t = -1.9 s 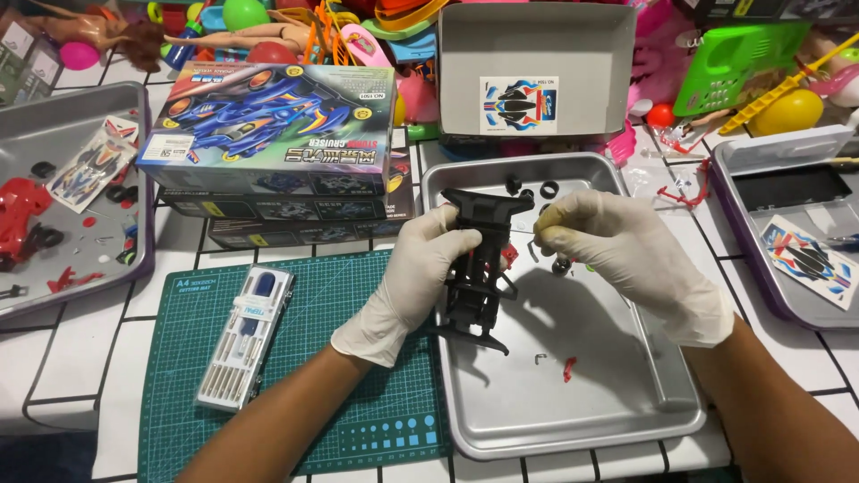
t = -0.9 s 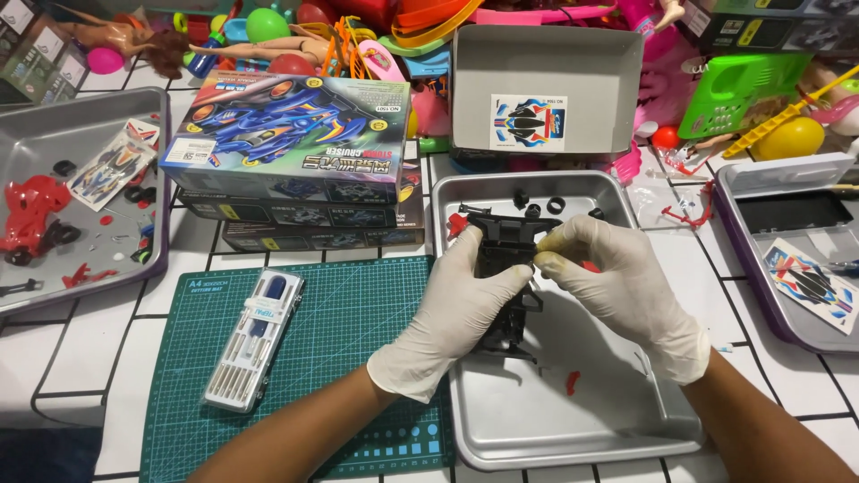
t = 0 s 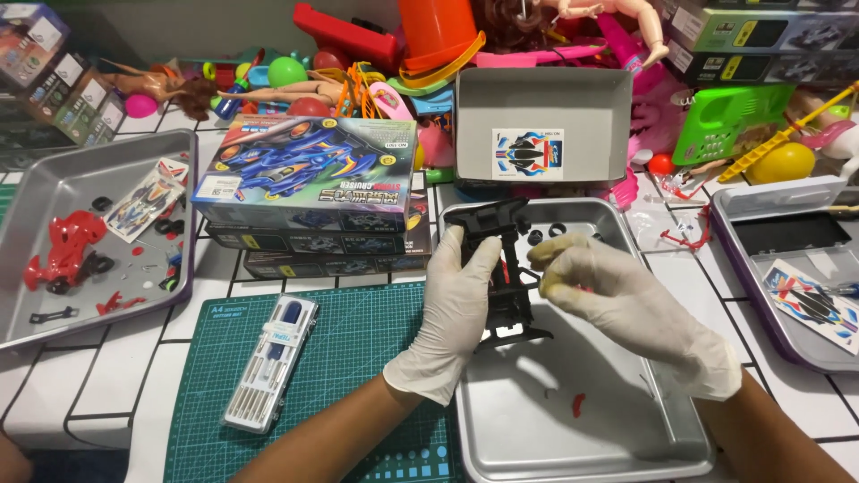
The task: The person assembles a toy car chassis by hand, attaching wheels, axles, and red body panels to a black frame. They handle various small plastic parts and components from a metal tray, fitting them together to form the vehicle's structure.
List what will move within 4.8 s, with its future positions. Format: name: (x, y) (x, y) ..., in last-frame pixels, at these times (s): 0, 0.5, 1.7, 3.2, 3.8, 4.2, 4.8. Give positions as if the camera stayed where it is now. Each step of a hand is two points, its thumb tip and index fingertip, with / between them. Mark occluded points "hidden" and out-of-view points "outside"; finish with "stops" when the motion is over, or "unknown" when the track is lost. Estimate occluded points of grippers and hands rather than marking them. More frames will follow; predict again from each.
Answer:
black toy car chassis: (501, 274) (509, 261) (557, 304) (529, 287) (522, 287) (523, 286) (536, 288)
left hand: (504, 235)/(495, 212) (503, 218)/(499, 206) (578, 310)/(577, 280) (540, 279)/(531, 253) (514, 268)/(527, 250) (515, 271)/(531, 251) (521, 275)/(535, 256)
right hand: (545, 289)/(546, 286) (558, 285)/(556, 280) (579, 256)/(583, 251) (555, 279)/(533, 261) (555, 282)/(540, 264) (541, 306)/(536, 290) (562, 261)/(563, 252)

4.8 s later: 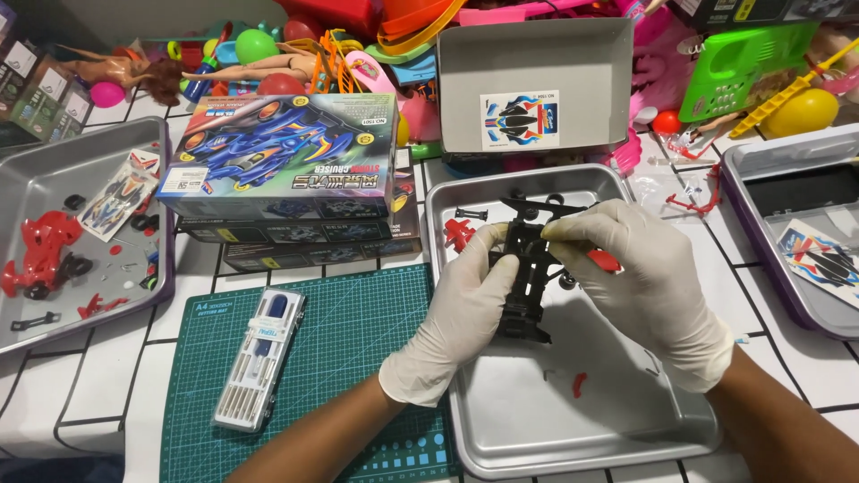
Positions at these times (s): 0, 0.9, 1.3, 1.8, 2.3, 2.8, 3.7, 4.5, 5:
right hand: (554, 239)/(554, 230) (548, 237)/(552, 233) (548, 237)/(551, 234) (547, 237)/(551, 232) (543, 240)/(537, 224) (530, 257)/(537, 229) (529, 250)/(539, 227) (533, 252)/(542, 226) (528, 261)/(537, 227)

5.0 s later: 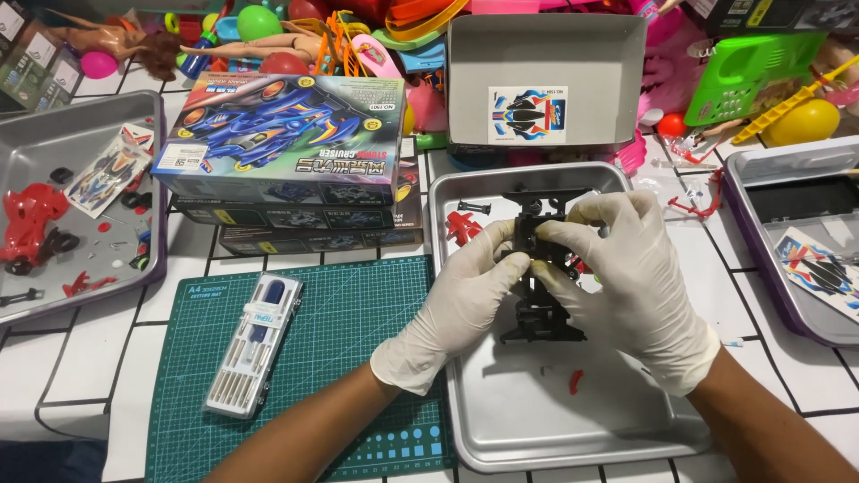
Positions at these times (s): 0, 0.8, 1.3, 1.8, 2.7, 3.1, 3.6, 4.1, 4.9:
black toy car chassis: (541, 266) (535, 269) (536, 271) (533, 272) (529, 273) (527, 274) stops
left hand: (527, 255)/(541, 224) (529, 256)/(537, 224) (525, 254)/(531, 228) (523, 270)/(534, 224) (524, 267)/(531, 232) stops
right hand: (535, 256)/(547, 222) (532, 269)/(548, 221) (540, 269)/(556, 217) (580, 245)/(551, 232) (580, 247)/(539, 229) (579, 243)/(539, 228) (583, 245)/(541, 233) (584, 243)/(547, 232) (566, 245)/(537, 234)

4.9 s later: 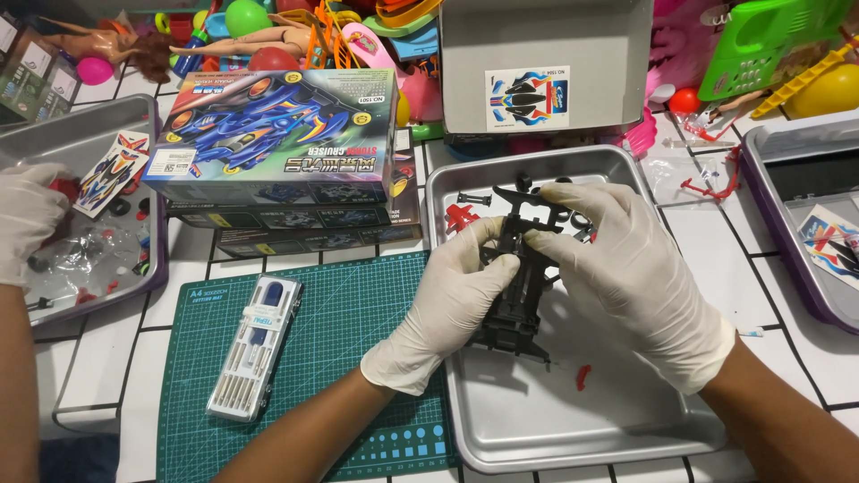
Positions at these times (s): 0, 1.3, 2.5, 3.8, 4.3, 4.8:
black toy car chassis: (519, 275) (513, 262) (464, 230) (508, 268) stops
small bent metal contact clip: (549, 368) (549, 368) hidden (540, 252) (538, 253) hidden
left hand: (519, 255)/(527, 226) (500, 239)/(504, 203) (442, 213)/(427, 175) (492, 247)/(488, 208) (493, 252)/(490, 211) (501, 255)/(501, 214)
right hand: (564, 238)/(532, 228) (602, 202)/(589, 187) (547, 371)/(540, 351) (574, 252)/(560, 250) (562, 253)/(549, 236) (550, 250)/(549, 235)

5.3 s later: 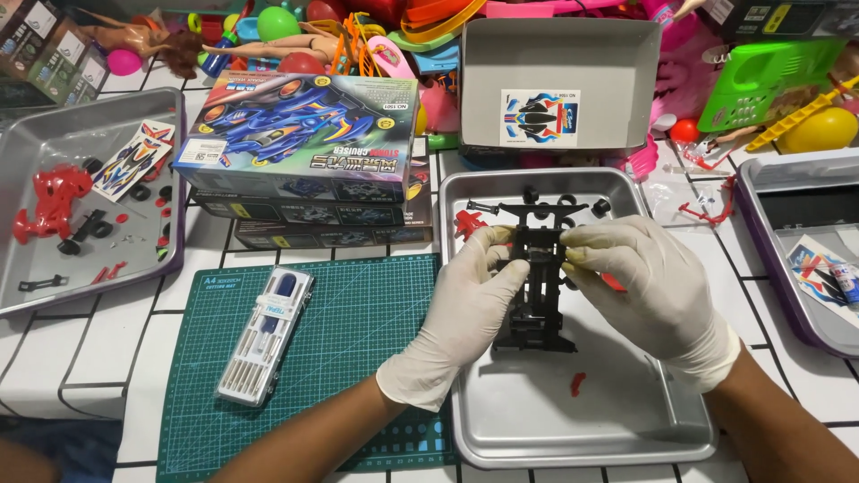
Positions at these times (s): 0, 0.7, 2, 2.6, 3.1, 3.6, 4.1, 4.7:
black toy car chassis: (537, 278) (536, 283) (542, 289) (542, 291) (540, 291) (541, 294) (543, 285) (549, 282)
left hand: (524, 265)/(524, 233) (525, 267)/(527, 238) (536, 283)/(533, 246) (536, 285)/(535, 244) (534, 282)/(532, 246) (536, 281)/(534, 239) (533, 273)/(522, 225) (528, 276)/(525, 229)
right hand: (566, 263)/(580, 256) (564, 268)/(565, 248) (562, 259)/(569, 255) (566, 257)/(570, 256) (570, 270)/(563, 267) (559, 279)/(554, 277) (586, 267)/(578, 269) (577, 270)/(571, 266)

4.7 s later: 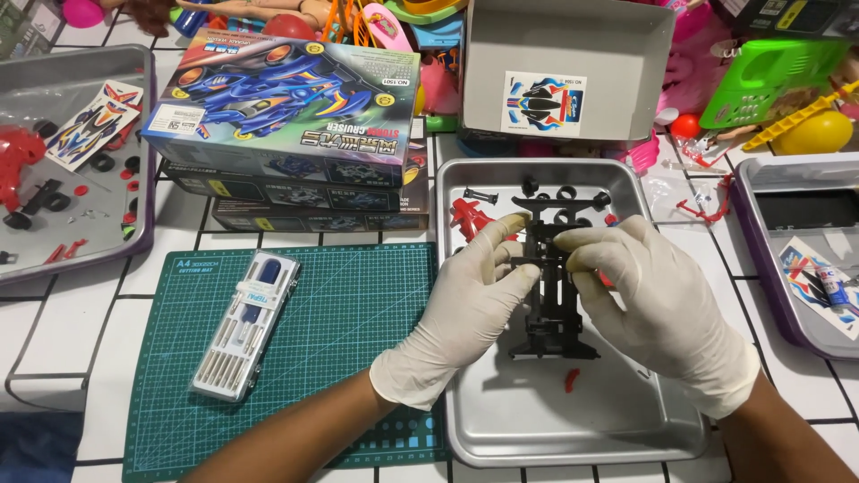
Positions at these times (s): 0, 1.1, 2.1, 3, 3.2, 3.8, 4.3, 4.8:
left hand: (532, 270)/(527, 220) (540, 286)/(540, 226) (532, 272)/(530, 227) (535, 277)/(535, 228) (534, 275)/(533, 227) (538, 280)/(538, 229) stops
right hand: (583, 266)/(580, 262) (581, 253)/(580, 250) (575, 264)/(577, 252) (574, 269)/(574, 241) (576, 268)/(579, 244) (568, 270)/(574, 252) (571, 262)/(579, 253) (574, 263)/(580, 250)

